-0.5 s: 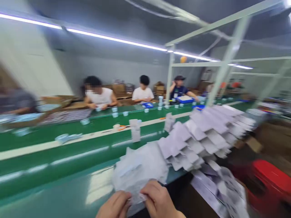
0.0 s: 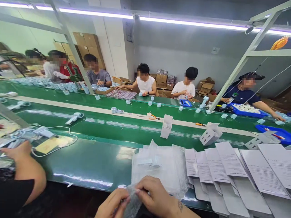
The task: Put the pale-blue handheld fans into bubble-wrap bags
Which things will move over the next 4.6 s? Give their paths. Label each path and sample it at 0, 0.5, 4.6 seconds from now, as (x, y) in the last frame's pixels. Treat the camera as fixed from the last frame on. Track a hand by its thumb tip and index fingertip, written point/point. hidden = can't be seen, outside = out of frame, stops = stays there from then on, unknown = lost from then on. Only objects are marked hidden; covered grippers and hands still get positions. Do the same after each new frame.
clear bubble-wrap bag: (132, 203) (130, 190) hidden
right hand: (139, 194)/(135, 189) (185, 184)/(185, 174) (203, 166)/(206, 155)

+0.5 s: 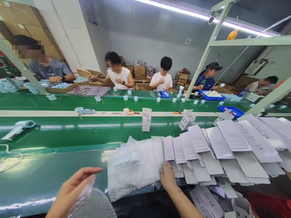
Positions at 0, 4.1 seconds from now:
right hand: (164, 172)/(164, 163) (176, 152)/(179, 142)

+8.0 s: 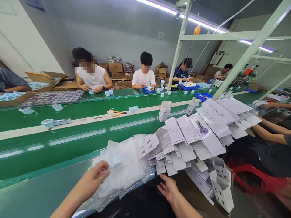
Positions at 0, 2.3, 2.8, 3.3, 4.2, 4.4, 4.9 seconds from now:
small white cardboard box: (149, 145) (145, 151) (143, 143) (142, 147) (83, 191) (53, 192) (65, 185)
right hand: (161, 174)/(168, 176) (145, 164)/(152, 157) (146, 164)/(150, 151) (146, 169)/(143, 152) (129, 196)/(123, 172) (129, 201)/(122, 196) (130, 200)/(124, 196)

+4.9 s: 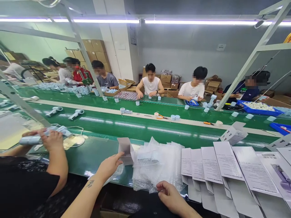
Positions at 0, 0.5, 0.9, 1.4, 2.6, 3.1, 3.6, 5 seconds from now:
clear bubble-wrap bag: (151, 179) (139, 185) (134, 188) (122, 203) outside outside outside (94, 213)
pale-blue handheld fan: hidden hidden hidden hidden (125, 157) (102, 199) outside (130, 214)
left hand: (119, 161)/(122, 155) (132, 192)/(137, 183) (131, 195)/(125, 198) (127, 200)/(129, 206) outside outside outside outside
right hand: (161, 196)/(156, 189) (141, 184)/(143, 180) (142, 193)/(145, 189) (133, 209)/(136, 194) (115, 167)/(117, 173) (106, 212)/(111, 201) outside (125, 211)/(132, 201)

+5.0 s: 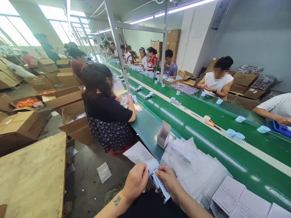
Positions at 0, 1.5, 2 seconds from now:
clear bubble-wrap bag: (139, 155) (145, 133) (166, 136)
pale-blue handheld fan: (157, 177) (145, 133) (166, 136)
left hand: (145, 170)/(145, 174) (139, 135)/(140, 132) (157, 131)/(162, 132)
right hand: (155, 172)/(159, 171) (163, 138)/(165, 130) (162, 139)/(163, 129)

